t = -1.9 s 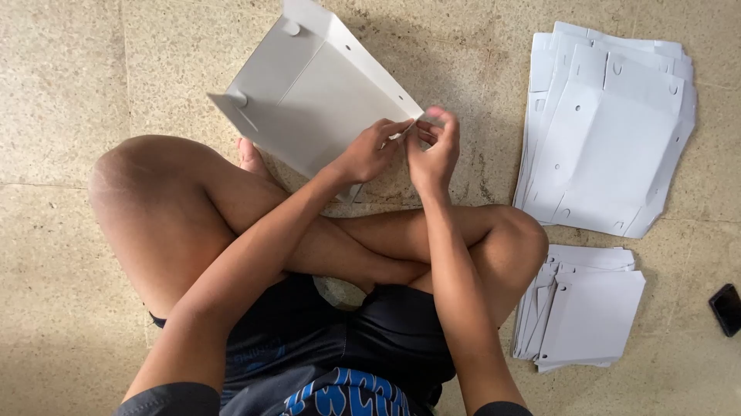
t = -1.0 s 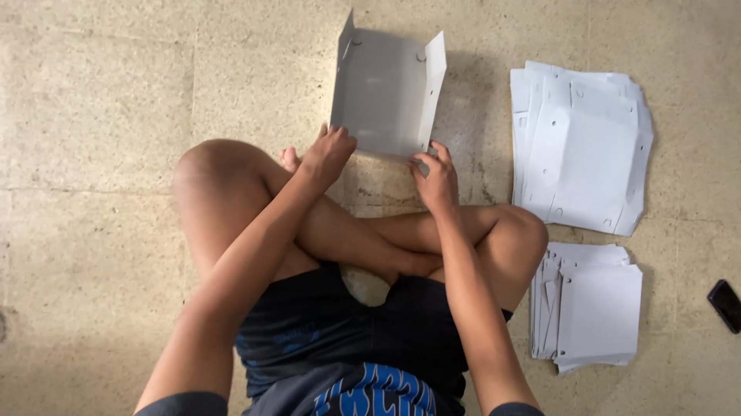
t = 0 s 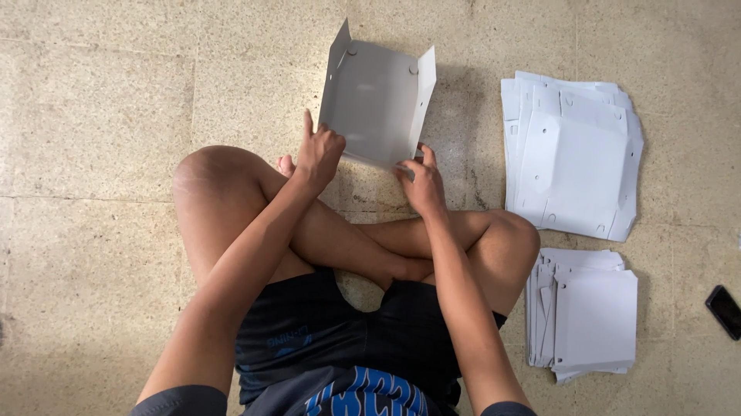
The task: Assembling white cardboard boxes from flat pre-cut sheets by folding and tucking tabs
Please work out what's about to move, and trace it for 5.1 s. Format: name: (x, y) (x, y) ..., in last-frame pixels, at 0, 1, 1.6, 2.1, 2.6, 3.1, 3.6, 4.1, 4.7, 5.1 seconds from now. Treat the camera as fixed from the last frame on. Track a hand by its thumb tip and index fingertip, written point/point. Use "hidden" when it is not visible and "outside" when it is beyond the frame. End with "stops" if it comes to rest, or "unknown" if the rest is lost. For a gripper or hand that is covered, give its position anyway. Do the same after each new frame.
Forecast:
white cardboard box: (373, 104) (361, 119) (363, 102) (350, 91) (337, 96) (331, 96) (332, 95) (337, 96) (342, 89) (348, 87)
left hand: (325, 158)/(331, 149) (299, 131)/(283, 84) (308, 130)/(297, 89) (358, 161)/(368, 137) (367, 164)/(359, 148) (373, 154)/(359, 153) (361, 155)/(366, 137) (359, 152)/(364, 155) (353, 151)/(358, 153) (346, 148)/(356, 150)
right hand: (394, 168)/(398, 169) (425, 139)/(436, 135) (411, 148)/(432, 133) (407, 155)/(423, 132) (402, 147)/(406, 141) (397, 145)/(400, 131) (371, 165)/(370, 146) (368, 157)/(368, 157) (370, 153)/(371, 154) (367, 160)/(375, 139)

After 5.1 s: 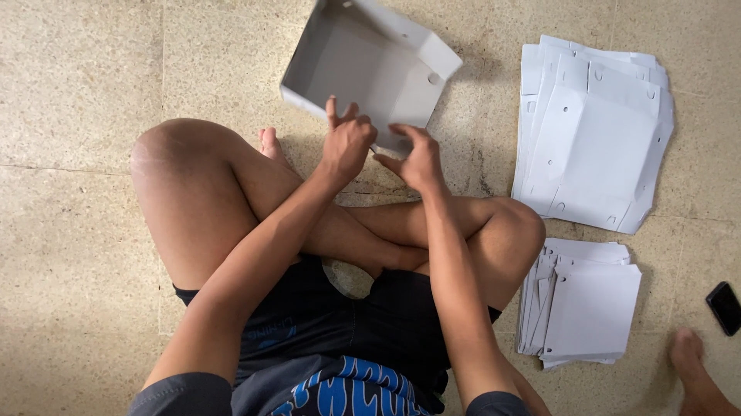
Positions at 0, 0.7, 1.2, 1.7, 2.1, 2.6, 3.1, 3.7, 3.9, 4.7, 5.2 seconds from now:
white cardboard box: (367, 72) (384, 79) (398, 82) (402, 97) (406, 105) (406, 93) (381, 87) (379, 93) (383, 95) (384, 99) (379, 86)
left hand: (361, 137)/(370, 140) (342, 119)/(327, 75) (343, 115)/(348, 84) (347, 126)/(347, 91) (353, 135)/(351, 103) (347, 120)/(346, 89) (324, 116)/(323, 87) (324, 120)/(327, 107) (327, 121)/(327, 115) (318, 153)/(340, 120) (363, 155)/(360, 150)
right hand: (381, 152)/(391, 131) (449, 133)/(452, 122) (416, 146)/(446, 117) (429, 142)/(443, 141) (432, 153)/(447, 156) (434, 143)/(452, 138) (412, 133)/(425, 125) (419, 136)/(427, 132) (421, 133)/(429, 131) (415, 166)/(443, 146) (428, 130)/(434, 125)

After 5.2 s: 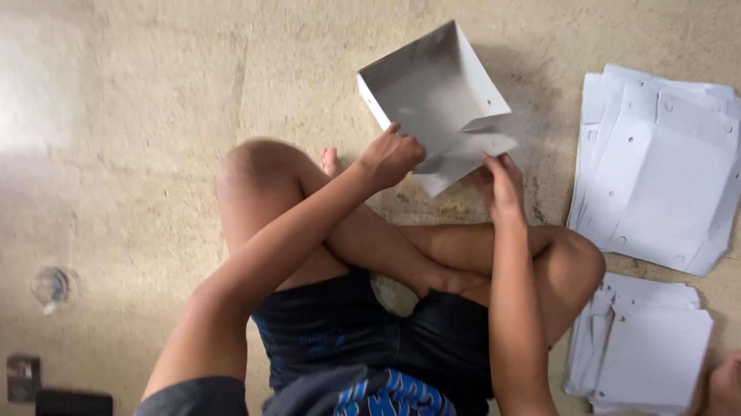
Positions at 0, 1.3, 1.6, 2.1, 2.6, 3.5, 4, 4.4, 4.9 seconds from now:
white cardboard box: (433, 104) (397, 96) (399, 96) (402, 100) (403, 101) (397, 104) (415, 115) (400, 122) (390, 126)
left hand: (411, 169)/(408, 164) (426, 175)/(418, 165) (428, 168)/(427, 156) (432, 166)/(428, 154) (429, 162)/(431, 156) (426, 155)/(432, 153) (429, 177)/(417, 180) (443, 158)/(450, 147) (439, 163)/(446, 153)
right hand: (480, 149)/(485, 144) (442, 157)/(448, 148) (444, 162)/(445, 151) (440, 162)/(446, 151) (438, 163)/(448, 152) (430, 176)/(433, 163) (463, 151)/(464, 149) (458, 160)/(459, 151) (453, 152)/(446, 159)

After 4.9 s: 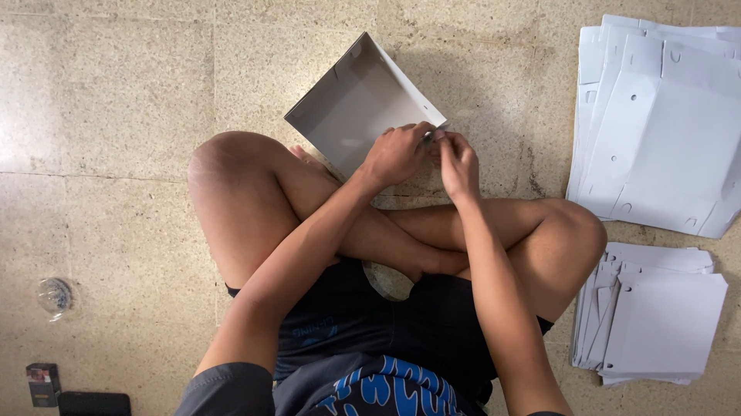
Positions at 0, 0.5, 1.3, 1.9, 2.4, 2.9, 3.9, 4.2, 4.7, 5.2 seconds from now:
white cardboard box: (365, 111) (363, 112) (366, 114) (364, 111) (367, 107) (385, 87) (414, 75) (414, 81) (409, 68) (408, 71)
left hand: (422, 145)/(429, 133) (422, 138)/(430, 132) (428, 137)/(432, 135) (420, 141)/(428, 118) (428, 138)/(431, 126) (412, 146)/(423, 136) (355, 130)/(365, 127) (362, 140)/(342, 75) (366, 131)/(353, 118) (364, 127)/(355, 115)
right hand: (435, 132)/(429, 140) (441, 138)/(438, 142) (437, 138)/(439, 152) (442, 135)/(443, 140) (437, 139)/(441, 128) (432, 147)/(439, 132) (428, 142)/(437, 144) (424, 165)/(481, 114) (418, 132)/(456, 98) (426, 131)/(446, 100)

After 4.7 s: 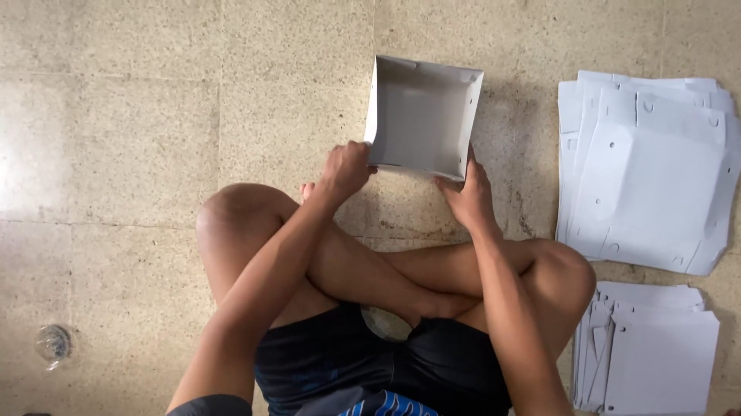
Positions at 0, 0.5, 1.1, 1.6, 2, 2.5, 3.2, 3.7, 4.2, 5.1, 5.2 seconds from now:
white cardboard box: (424, 119) (424, 122) (428, 129) (449, 142) (433, 137) (463, 133) (433, 132) (437, 125) (438, 85) (431, 109) (428, 110)
left hand: (379, 173)/(366, 160) (378, 169)/(370, 157) (385, 171)/(370, 149) (434, 241)/(414, 189) (419, 233)/(414, 198) (434, 187)/(437, 153) (422, 182)/(392, 129) (397, 154)/(392, 150) (402, 125)/(370, 115) (412, 169)/(377, 105) (396, 159)/(380, 114)
right hand: (433, 177)/(467, 148) (439, 176)/(458, 149) (439, 183)/(466, 171) (441, 190)/(501, 160) (427, 191)/(441, 169) (452, 198)/(463, 193) (452, 190)/(488, 163) (461, 169)/(465, 165) (445, 193)/(451, 165) (448, 165)/(478, 132) (444, 163)/(476, 131)

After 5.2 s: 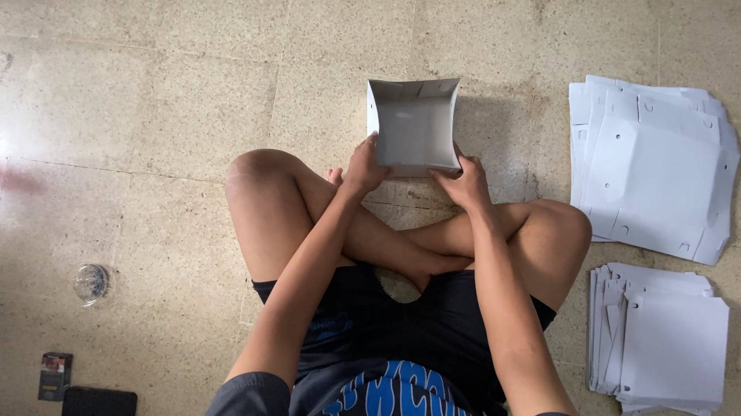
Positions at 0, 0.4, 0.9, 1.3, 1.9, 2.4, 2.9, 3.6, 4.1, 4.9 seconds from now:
white cardboard box: (412, 128) (406, 131) (398, 130) (407, 134) (393, 125) (407, 137) (383, 123) (400, 126) (382, 106) (344, 88)
left hand: (389, 171)/(373, 135) (384, 160)/(378, 141) (366, 165)/(356, 141) (380, 171)/(375, 145) (369, 164)/(349, 140) (383, 171)/(369, 150) (378, 154)/(333, 132) (373, 167)/(353, 134) (385, 172)/(382, 133) (405, 190)/(411, 150)
right hand: (429, 169)/(454, 143) (430, 169)/(442, 154) (436, 176)/(481, 144) (434, 170)/(440, 161) (437, 176)/(461, 149) (425, 173)/(437, 157) (424, 187)/(420, 172) (428, 166)/(443, 156) (407, 154)/(408, 149) (542, 204)/(544, 196)

